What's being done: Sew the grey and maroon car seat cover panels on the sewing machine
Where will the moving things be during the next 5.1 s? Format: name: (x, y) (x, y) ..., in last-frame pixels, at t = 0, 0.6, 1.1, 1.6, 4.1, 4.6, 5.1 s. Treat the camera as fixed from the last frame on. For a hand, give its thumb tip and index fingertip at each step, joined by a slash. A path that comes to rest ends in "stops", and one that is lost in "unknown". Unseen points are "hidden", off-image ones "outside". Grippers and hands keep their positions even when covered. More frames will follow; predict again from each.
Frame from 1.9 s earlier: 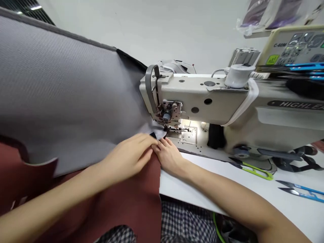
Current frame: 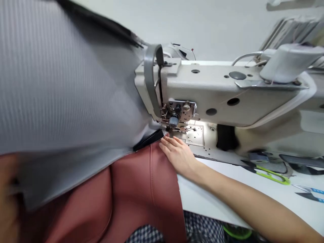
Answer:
grey and maroon car seat cover: (86, 135) (71, 147) (75, 154) (88, 147) (67, 144) (77, 124) (91, 119)
right hand: (166, 150)/(159, 144) (160, 163)/(153, 152) (153, 169)/(150, 161) (156, 172)/(153, 162) (130, 217)/(126, 199) unknown

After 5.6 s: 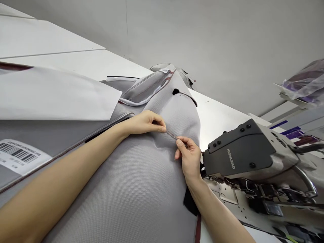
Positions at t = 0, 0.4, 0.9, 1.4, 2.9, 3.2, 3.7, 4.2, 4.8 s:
grey and maroon car seat cover: (111, 159) (125, 155) (151, 152) (125, 163) (123, 168) (122, 163) (130, 159) (123, 165) (118, 166)
blue thread snips: outside outside outside outside (277, 229) (206, 172) (195, 168) (194, 167) hidden
left hand: (166, 131)/(163, 132) (169, 136)/(172, 136) (182, 149)/(180, 144) (178, 162)/(184, 156) (180, 157)/(182, 149) (178, 149)/(182, 150) (180, 149)/(182, 151) (183, 157)/(183, 154) (179, 164)/(186, 151)
right hand: (178, 139)/(177, 139) (180, 150)/(178, 143) outside/(296, 241) outside/(269, 222) (258, 235)/(237, 196) (203, 178)/(200, 170) (195, 171)/(192, 165) (192, 173)/(190, 168) (185, 154)/(209, 164)

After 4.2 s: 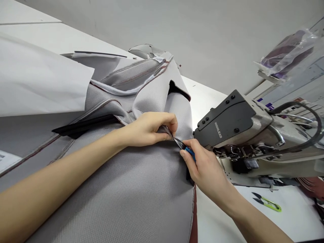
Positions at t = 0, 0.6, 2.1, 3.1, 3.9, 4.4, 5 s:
grey and maroon car seat cover: (109, 152) (103, 155) (108, 154) (113, 156) (130, 124) (130, 121) (149, 175)
blue thread snips: (185, 148) hidden (199, 153) (182, 149) (180, 149) (179, 161) (230, 181)
left hand: (173, 137)/(173, 134) (170, 144)/(176, 131) (171, 139)/(172, 137) (171, 140)/(171, 140) (165, 130)/(161, 138) (165, 130)/(161, 137) (203, 234)/(208, 203)
right hand: (183, 150)/(181, 147) (175, 132)/(197, 137) (197, 177)/(209, 169) (179, 150)/(178, 150) (180, 144)/(174, 136) (175, 155)/(175, 155) (236, 193)/(238, 176)

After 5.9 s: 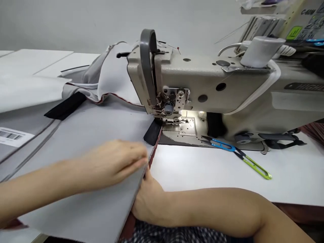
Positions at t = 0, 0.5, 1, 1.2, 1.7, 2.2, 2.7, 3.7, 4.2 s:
grey and maroon car seat cover: (84, 135) (100, 128) (99, 129) (97, 129) (99, 123) (100, 120) (100, 121) (104, 119) (98, 121)
left hand: (145, 159)/(145, 163) (144, 149)/(155, 143) (149, 152)/(157, 144) (149, 149)/(158, 142) (153, 139)/(160, 132) (154, 134)/(160, 131) (155, 134)/(160, 130) (162, 144)/(161, 129) (160, 142)/(161, 132)
right hand: (128, 195)/(122, 190) (131, 199)/(128, 196) (133, 198)/(131, 194) (135, 196)/(134, 194) (142, 179)/(143, 178) (139, 180)/(136, 177) (136, 181)/(133, 176) (138, 195)/(129, 190) (183, 120)/(181, 122)

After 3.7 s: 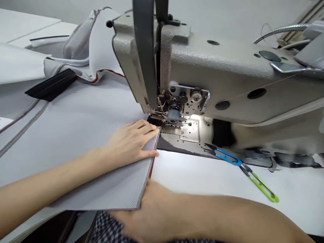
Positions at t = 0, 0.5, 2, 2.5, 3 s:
grey and maroon car seat cover: (84, 115) (75, 116) (55, 116) (70, 108) (74, 101)
left hand: (159, 150)/(158, 131) (156, 147)/(158, 134) (137, 181)/(153, 165) (141, 168)/(155, 156) (152, 144)/(160, 138)
right hand: (123, 216)/(113, 208) (187, 124)/(184, 125) unknown

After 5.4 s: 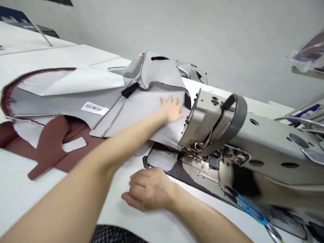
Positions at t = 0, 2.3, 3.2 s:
grey and maroon car seat cover: (109, 105) outside outside
left hand: (181, 114)/(181, 104) outside outside
right hand: (122, 195)/(136, 192) (108, 201)/(76, 186) (88, 96)/(98, 88)

